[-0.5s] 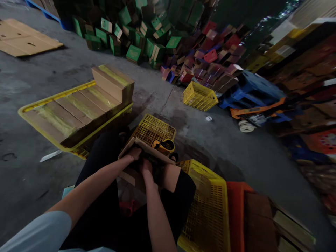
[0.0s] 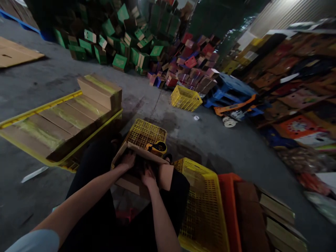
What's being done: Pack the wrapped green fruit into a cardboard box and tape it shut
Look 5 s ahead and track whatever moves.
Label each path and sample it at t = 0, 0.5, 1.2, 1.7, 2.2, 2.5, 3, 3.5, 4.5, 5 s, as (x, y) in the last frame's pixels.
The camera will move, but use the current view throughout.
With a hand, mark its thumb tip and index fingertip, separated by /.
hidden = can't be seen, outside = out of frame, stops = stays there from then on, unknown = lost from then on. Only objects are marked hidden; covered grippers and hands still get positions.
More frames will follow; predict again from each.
open brown cardboard box: (142, 171) (141, 170) (144, 174) (144, 172) (144, 168) (146, 164) (147, 158) (151, 162) (148, 161) (148, 161)
left hand: (133, 161)/(136, 154) (135, 194)/(138, 174) unknown
right hand: (142, 171)/(144, 162) (142, 172)/(144, 161) (146, 180)/(148, 174) (144, 181)/(148, 175) (148, 163)/(154, 153) (149, 160)/(155, 150) (153, 155)/(156, 143) (165, 169)/(169, 163) (174, 172)/(171, 172) (175, 173)/(169, 172)

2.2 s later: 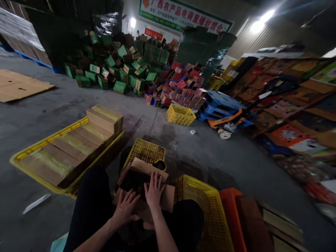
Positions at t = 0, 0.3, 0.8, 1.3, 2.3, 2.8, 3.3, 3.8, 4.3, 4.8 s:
open brown cardboard box: (143, 190) (145, 186) (146, 179) (149, 183) stops
left hand: (137, 215)/(140, 194) (137, 210)/(142, 191) (143, 198)/(145, 184) (132, 191)/(134, 182) (125, 178)/(125, 174) (125, 177)/(125, 177) (123, 178)/(120, 170) (124, 178)/(126, 169) (124, 179)/(127, 170) (125, 180)/(128, 171)
right hand: (147, 183)/(152, 173) (148, 180)/(153, 170) (152, 175)/(153, 163) (163, 189)/(166, 182) (172, 191)/(169, 191) (172, 192)/(168, 191) (172, 191)/(172, 186) (169, 191)/(171, 182) stops

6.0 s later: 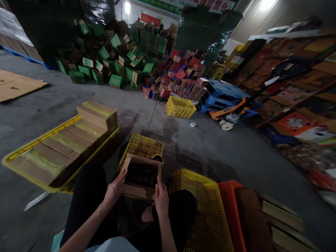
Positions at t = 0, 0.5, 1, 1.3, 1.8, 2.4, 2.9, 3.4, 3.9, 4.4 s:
left hand: (123, 180)/(127, 170) (124, 181)/(129, 171) (124, 180)/(130, 171) (125, 181)/(131, 172) (126, 180)/(131, 173) (124, 182)/(131, 174) (125, 182)/(130, 175) (125, 182)/(129, 177) stops
right hand: (157, 185)/(158, 176) (156, 185)/(157, 176) (154, 185)/(154, 176) (153, 184)/(153, 176) (153, 185)/(152, 177) (153, 185)/(152, 177) (153, 185)/(152, 177) (153, 186)/(151, 178) (154, 187)/(152, 179) (162, 191)/(155, 181)

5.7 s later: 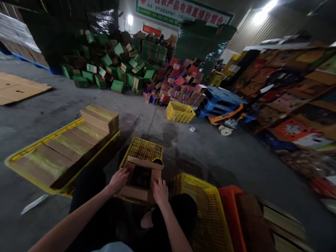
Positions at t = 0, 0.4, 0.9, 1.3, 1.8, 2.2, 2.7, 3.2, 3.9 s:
left hand: (125, 178)/(128, 177) (128, 173)/(134, 167) (126, 175)/(132, 169) (117, 183)/(125, 178) (118, 184)/(126, 178) (119, 184)/(125, 178) (120, 195)/(124, 175) (121, 188)/(124, 174) (123, 180)/(124, 174)
right hand: (157, 187)/(153, 179) (153, 183)/(153, 171) (155, 185)/(154, 176) (166, 199)/(156, 185) (159, 196)/(156, 185) (159, 195)/(156, 185) (156, 203)/(157, 184) (158, 200)/(157, 184) (160, 191)/(158, 184)

